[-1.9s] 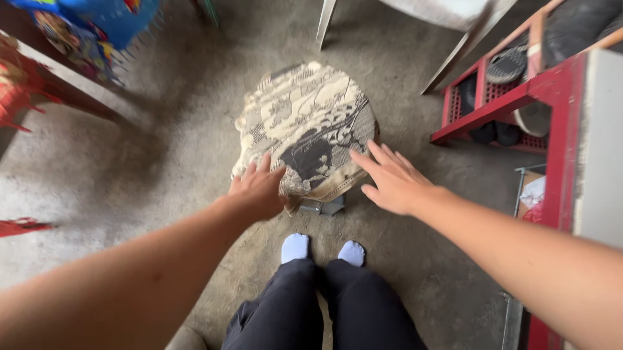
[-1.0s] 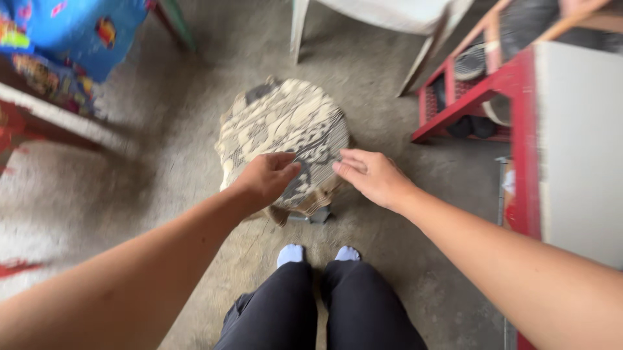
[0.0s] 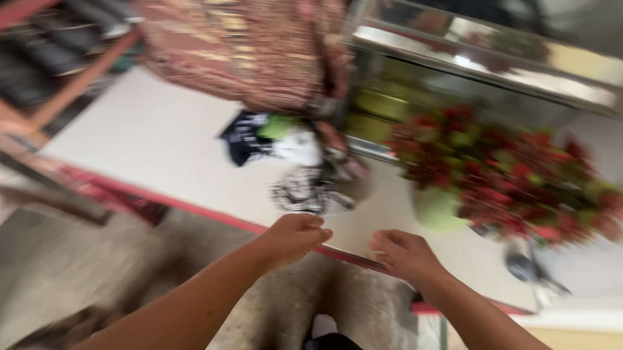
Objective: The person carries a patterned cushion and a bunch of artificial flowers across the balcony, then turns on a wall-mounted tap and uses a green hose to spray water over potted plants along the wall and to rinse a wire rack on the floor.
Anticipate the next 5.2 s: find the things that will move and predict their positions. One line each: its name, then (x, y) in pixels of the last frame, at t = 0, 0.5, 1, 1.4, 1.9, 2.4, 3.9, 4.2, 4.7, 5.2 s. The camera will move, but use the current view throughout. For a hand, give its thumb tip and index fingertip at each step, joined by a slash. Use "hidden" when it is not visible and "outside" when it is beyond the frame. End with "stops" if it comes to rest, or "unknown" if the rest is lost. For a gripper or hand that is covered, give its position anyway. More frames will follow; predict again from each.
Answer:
green vase of red artificial flowers: (482, 175) (482, 175) (484, 178) (489, 162) (386, 119) outside outside outside outside outside
left hand: (329, 231)/(320, 223) (428, 237)/(406, 194) (445, 207)/(433, 178) (443, 213)/(430, 181) (352, 206)/(326, 174) (31, 314)/outside outside outside outside outside
right hand: (377, 237)/(375, 239) (457, 245)/(486, 239) (508, 204)/(486, 198) (457, 223)/(447, 209) (369, 202)/(356, 144) (35, 309)/outside outside outside/(54, 349) (82, 314)/(66, 310) outside

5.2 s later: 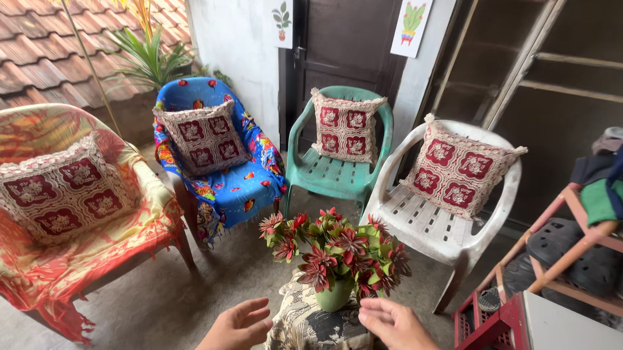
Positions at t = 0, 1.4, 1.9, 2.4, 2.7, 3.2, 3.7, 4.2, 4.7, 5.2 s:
left hand: (270, 319)/(267, 302) (256, 303)/(263, 295) (101, 281)/(128, 281) outside outside outside outside outside unknown
right hand: (363, 318)/(362, 306) (341, 274)/(324, 275) (180, 238)/(172, 246) (44, 202)/(40, 214) outside outside outside outside unknown

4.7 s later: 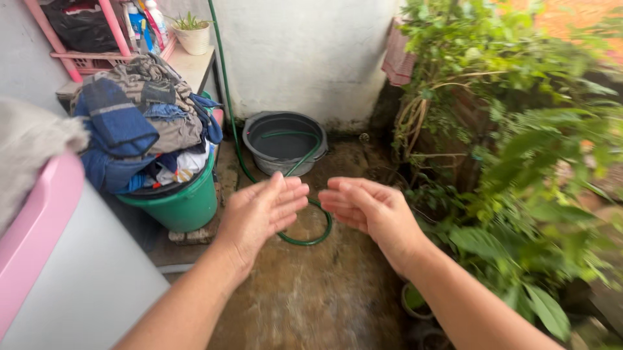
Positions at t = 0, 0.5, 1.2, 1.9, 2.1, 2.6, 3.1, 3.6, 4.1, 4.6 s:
green garden hose: (316, 239) (316, 239) (316, 239) (316, 239) (316, 239) outside outside (297, 200) stops
left hand: (276, 173)/(298, 182) (256, 81)/(269, 92) (218, 9)/(228, 18) outside outside outside outside (239, 56)/(234, 55) (257, 90)/(259, 98) (289, 130)/(290, 137)
right hand: (347, 187)/(329, 184) (305, 76)/(294, 83) (249, 4)/(243, 15) outside outside outside unknown

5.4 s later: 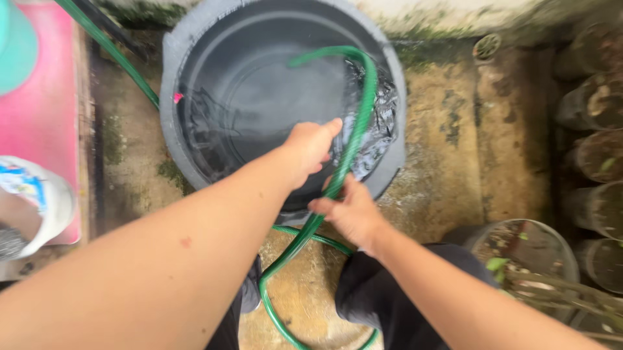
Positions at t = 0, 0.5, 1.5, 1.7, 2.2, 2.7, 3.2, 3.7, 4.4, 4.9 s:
green garden hose: (331, 194) (350, 179) (468, 305) outside outside outside outside outside hidden hidden
left hand: (337, 123)/(332, 139) (360, 189)/(378, 208) outside outside outside unknown
right hand: (307, 202)/(319, 182) (430, 30)/(393, 84) outside unknown

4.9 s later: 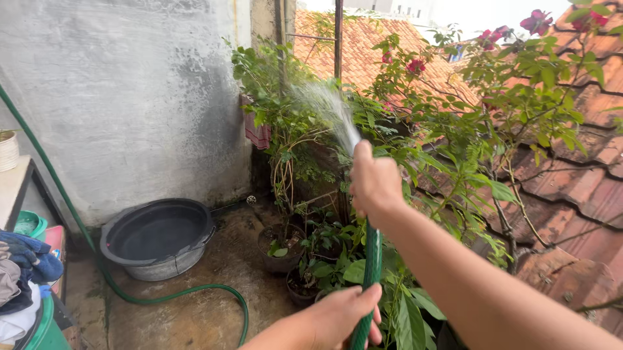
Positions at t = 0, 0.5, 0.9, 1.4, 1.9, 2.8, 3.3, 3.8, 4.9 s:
green garden hose: (373, 262) (365, 268) (374, 323) outside outside outside outside outside outside
left hand: (377, 285)/(375, 317) (362, 256)/(379, 297) (376, 264)/(394, 314) outside outside outside outside outside outside
right hand: (360, 144)/(354, 176) (345, 104)/(337, 149) (347, 76)/(337, 142) (353, 262)/(359, 316) (360, 319)/outside (382, 342)/outside outside outside (494, 311)/outside

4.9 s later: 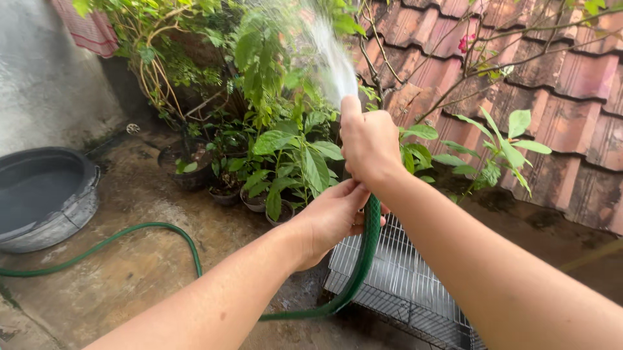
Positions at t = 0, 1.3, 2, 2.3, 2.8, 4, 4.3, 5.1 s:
green garden hose: (368, 248) outside outside outside outside (423, 238) (427, 219) (404, 208)
left hand: (369, 182)/(385, 197) outside outside outside (440, 329)/(457, 344) (423, 164)/(435, 184) (446, 138)/(456, 159) (405, 113)/(415, 131)
right hand: (350, 106)/(346, 147) (401, 324)/outside (425, 278)/(434, 322) (393, 291)/(409, 335) (391, 262)/(405, 303) (409, 72)/(395, 128) (445, 33)/(418, 94) outside/(372, 68)

